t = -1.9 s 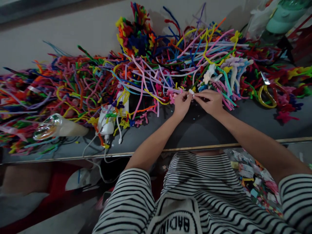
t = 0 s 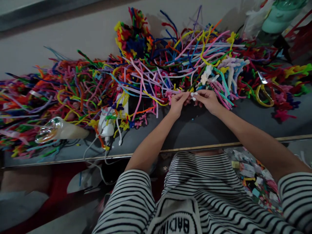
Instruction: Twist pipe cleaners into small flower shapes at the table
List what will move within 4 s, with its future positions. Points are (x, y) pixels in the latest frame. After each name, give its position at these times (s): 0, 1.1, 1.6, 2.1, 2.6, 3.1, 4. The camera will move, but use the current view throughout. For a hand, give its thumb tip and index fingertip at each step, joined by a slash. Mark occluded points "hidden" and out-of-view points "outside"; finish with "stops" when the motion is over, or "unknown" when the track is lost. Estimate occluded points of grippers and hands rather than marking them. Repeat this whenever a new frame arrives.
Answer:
right hand: (191, 96)/(192, 98) (193, 95)/(194, 98) (190, 97)/(193, 99) (194, 94)/(194, 94) (195, 91)/(196, 94) (192, 97)/(196, 99) (194, 93)/(194, 95)

